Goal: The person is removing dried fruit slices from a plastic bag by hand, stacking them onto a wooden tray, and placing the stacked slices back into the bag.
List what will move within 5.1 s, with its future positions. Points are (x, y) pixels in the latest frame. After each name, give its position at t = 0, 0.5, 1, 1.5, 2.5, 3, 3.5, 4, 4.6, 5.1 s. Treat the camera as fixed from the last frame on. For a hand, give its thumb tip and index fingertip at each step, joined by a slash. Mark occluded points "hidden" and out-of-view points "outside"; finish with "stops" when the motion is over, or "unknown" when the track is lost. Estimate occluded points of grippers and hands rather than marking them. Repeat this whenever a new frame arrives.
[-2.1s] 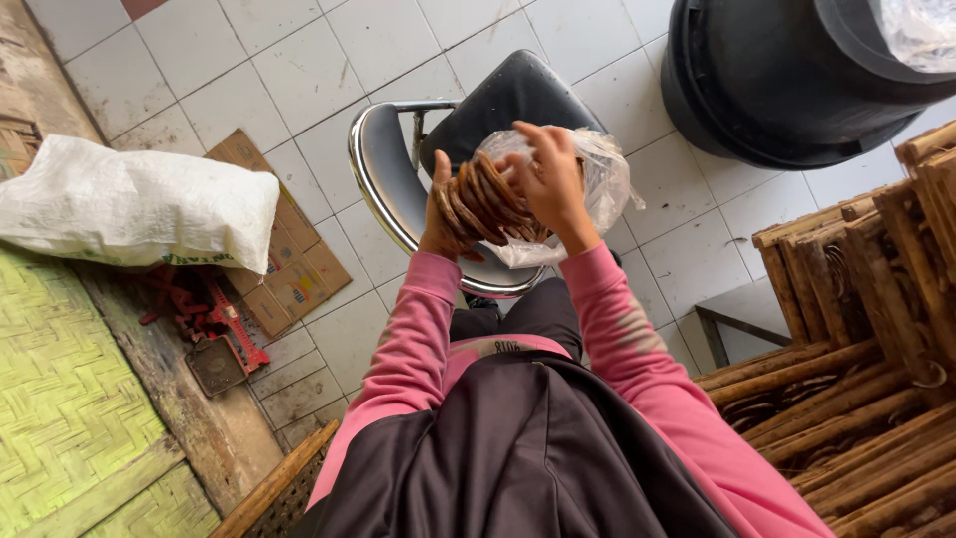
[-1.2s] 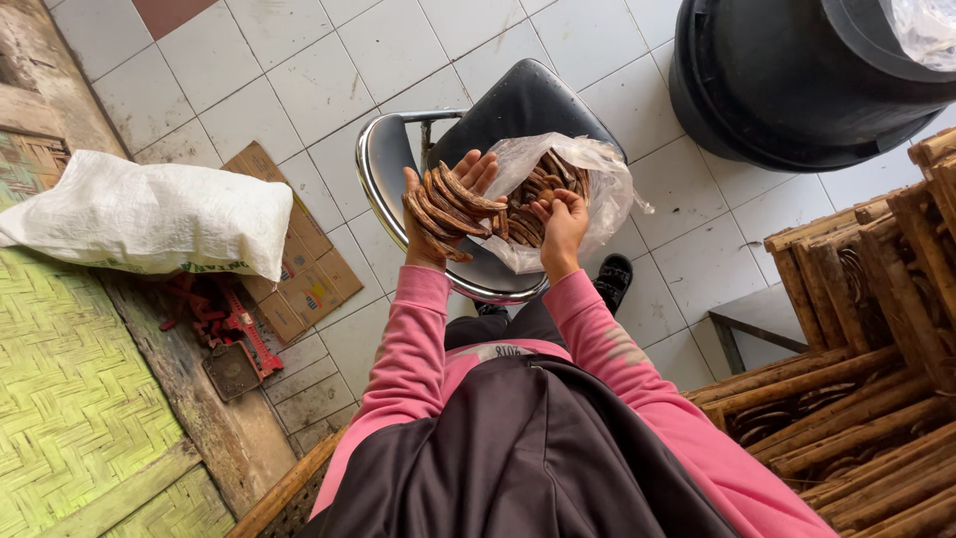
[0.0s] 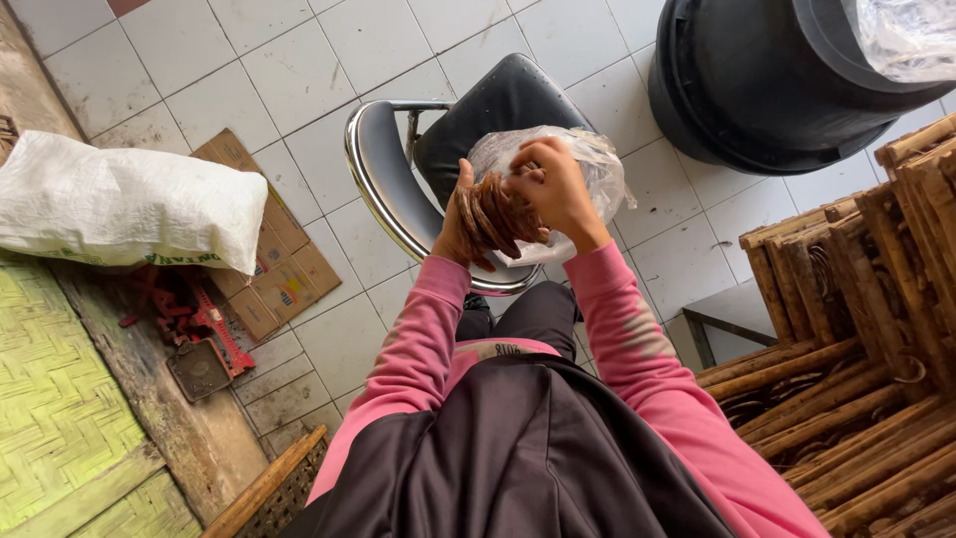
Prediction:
bunch of dried banana slices: (493, 217) (443, 211) (440, 218) (444, 218) (446, 216) (459, 217) (484, 217) (464, 221) (452, 207) (449, 203)
left hand: (454, 157)/(524, 173) (400, 166)/(467, 146) (396, 172)/(465, 150) (401, 170)/(469, 149) (404, 170)/(469, 150) (418, 169)/(483, 150) (455, 160)/(518, 162) (435, 161)/(507, 155) (408, 158)/(480, 144) (404, 158)/(477, 137)
right hand: (512, 179)/(520, 159) (539, 179)/(539, 169) (527, 180)/(534, 182) (502, 192)/(518, 191) (509, 189)/(516, 186) (522, 173)/(527, 171) (496, 203)/(500, 175) (525, 188)/(531, 169) (555, 177)/(557, 176) (534, 161)/(539, 161)

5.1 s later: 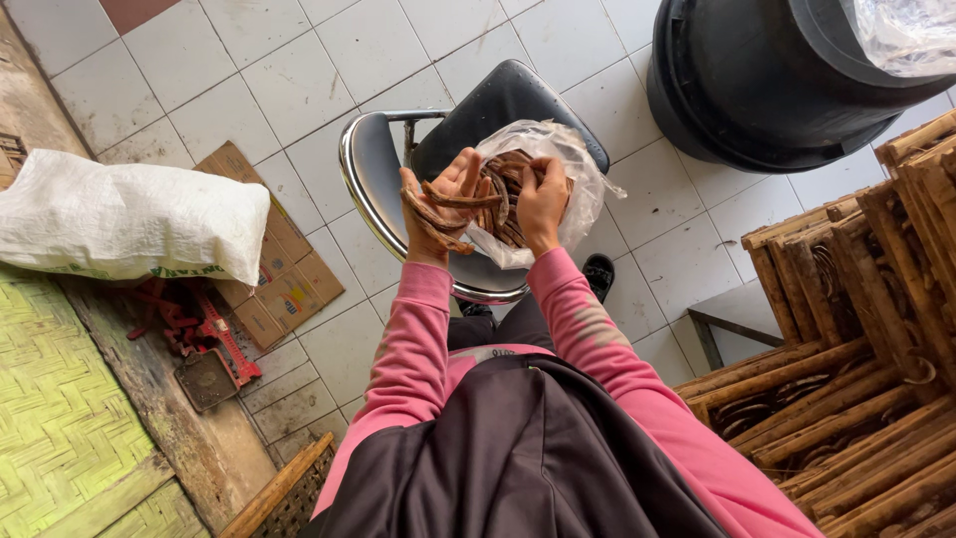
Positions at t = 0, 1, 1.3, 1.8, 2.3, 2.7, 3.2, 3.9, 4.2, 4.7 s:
bunch of dried banana slices: (444, 214) (448, 214) (449, 217) (443, 226) (455, 225) (452, 225) (448, 221) (457, 212) (502, 205) (535, 190)
left hand: (398, 170)/(469, 147) (405, 165)/(476, 143) (406, 163)/(475, 145) (411, 164)/(479, 151) (417, 158)/(489, 142) (414, 161)/(485, 143) (411, 158)/(483, 141) (425, 159)/(484, 152) (436, 154)/(490, 151) (532, 138)/(527, 94)
right hand: (528, 170)/(533, 169) (518, 181)/(527, 173) (518, 187)/(523, 180) (488, 191)/(491, 177) (531, 169)/(537, 163) (534, 181)/(541, 182) (508, 183)/(511, 177) (453, 221)/(436, 173) (491, 204)/(493, 174) (552, 172)/(553, 167)

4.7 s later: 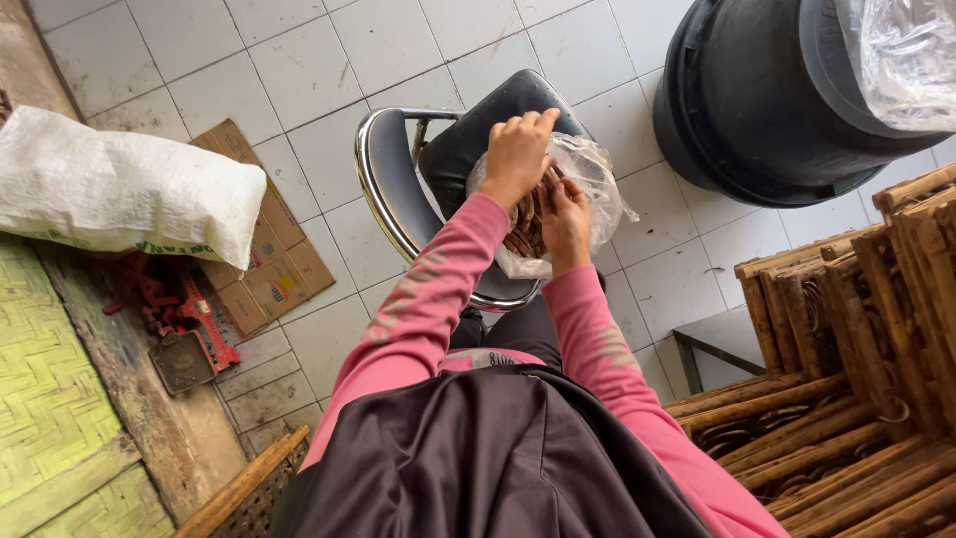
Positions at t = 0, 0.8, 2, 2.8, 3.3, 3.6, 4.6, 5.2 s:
left hand: (551, 152)/(551, 108) (555, 140)/(563, 115) (528, 201)/(513, 181) (534, 188)/(535, 166) (538, 194)/(544, 166) (534, 193)/(542, 164) outside outside
right hand: (562, 186)/(564, 181) (547, 219)/(559, 203) (536, 208)/(538, 204) (561, 189)/(564, 177) (557, 193)/(560, 186) (544, 201)/(550, 173) outside outside

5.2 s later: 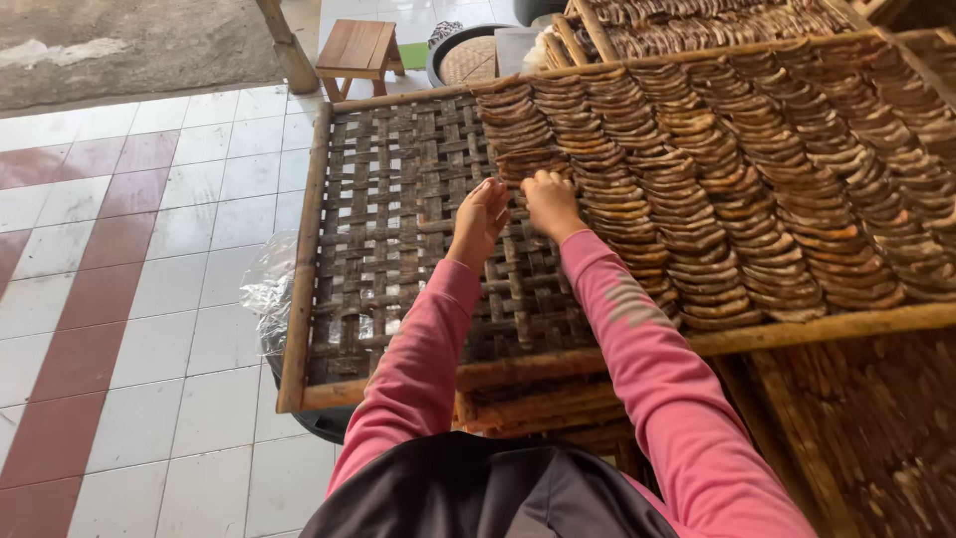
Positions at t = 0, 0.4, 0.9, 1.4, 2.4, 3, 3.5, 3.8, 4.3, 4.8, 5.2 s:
stack of dried banana slices: hidden (493, 218) (492, 232) (479, 218) (463, 216) (462, 222) (458, 210) stops
left hand: (484, 183)/(492, 177) (454, 174)/(492, 162) (442, 186)/(480, 165) (425, 186)/(455, 167) (423, 178)/(465, 147) (421, 185)/(460, 153) (422, 183)/(467, 152) (425, 193)/(464, 152) (429, 182)/(463, 148) (416, 182)/(456, 147) (412, 179)/(453, 145)
right hand: (526, 204)/(524, 188) (487, 190)/(485, 185) (482, 212)/(477, 216) (477, 229)/(474, 217) (528, 171)/(521, 160) (527, 178)/(527, 172) (460, 200)/(464, 191) (459, 196)/(464, 190) (449, 199)/(452, 196) (532, 175)/(528, 171) (503, 151)/(504, 144)

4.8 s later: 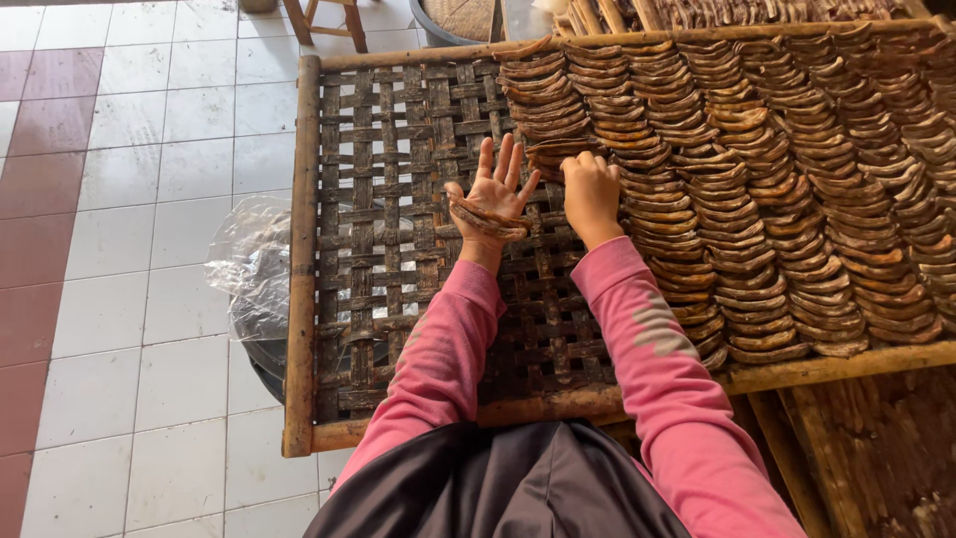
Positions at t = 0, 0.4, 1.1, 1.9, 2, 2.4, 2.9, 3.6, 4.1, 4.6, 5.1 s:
stack of dried banana slices: (487, 221) (485, 218) (479, 210) (490, 211) (489, 210) (491, 210) (492, 203) (489, 205) (488, 201) stops
right hand: (570, 171)/(566, 165) (552, 151)/(553, 143) (509, 188)/(506, 186) (574, 164)/(572, 156) (576, 157)/(571, 156) (519, 174)/(507, 168) (538, 156)/(532, 147) (541, 137)/(549, 128) (506, 186)/(500, 174) (558, 154)/(558, 144) (500, 163)/(504, 157)

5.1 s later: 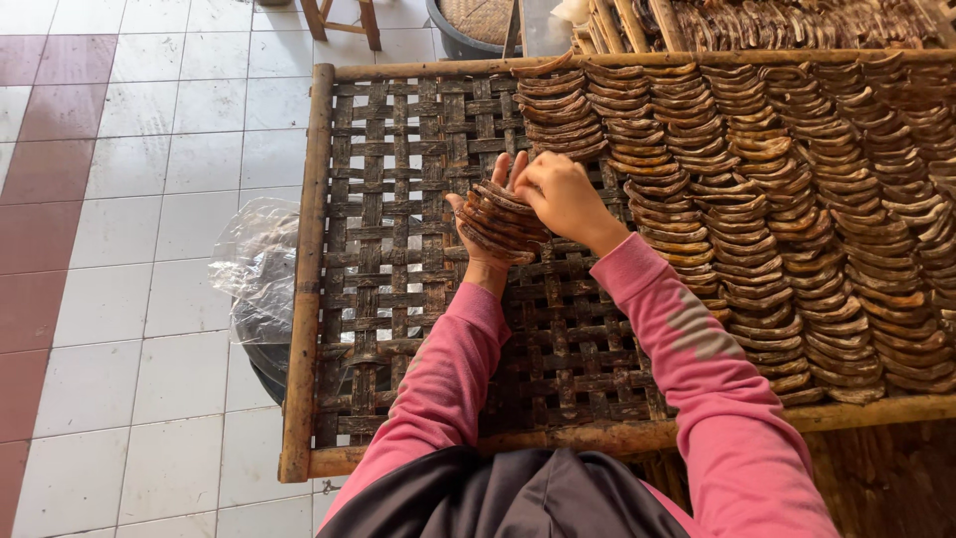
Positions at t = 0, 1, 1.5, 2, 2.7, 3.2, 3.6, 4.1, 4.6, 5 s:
stack of dried banana slices: (500, 220) (504, 227) (508, 225) (504, 229) (517, 221) (505, 219) (503, 218) (499, 218) (503, 211) (440, 279)
left hand: (443, 192)/(505, 156) (470, 181)/(511, 169) (480, 185)/(506, 180) (479, 192)/(500, 179) (484, 185)/(509, 164) (463, 191)/(494, 160) (451, 189)/(497, 151) (445, 196)/(491, 156) (444, 192)/(493, 152) (361, 263)/(411, 215)
right hand: (516, 190)/(520, 184) (470, 166)/(469, 163) (471, 144)/(470, 138) (445, 169)/(449, 165) (470, 75)/(461, 55) (473, 50)/(486, 66) (548, 162)/(550, 149) (550, 162)/(550, 148) (561, 145)/(559, 141) (572, 160)/(571, 146)

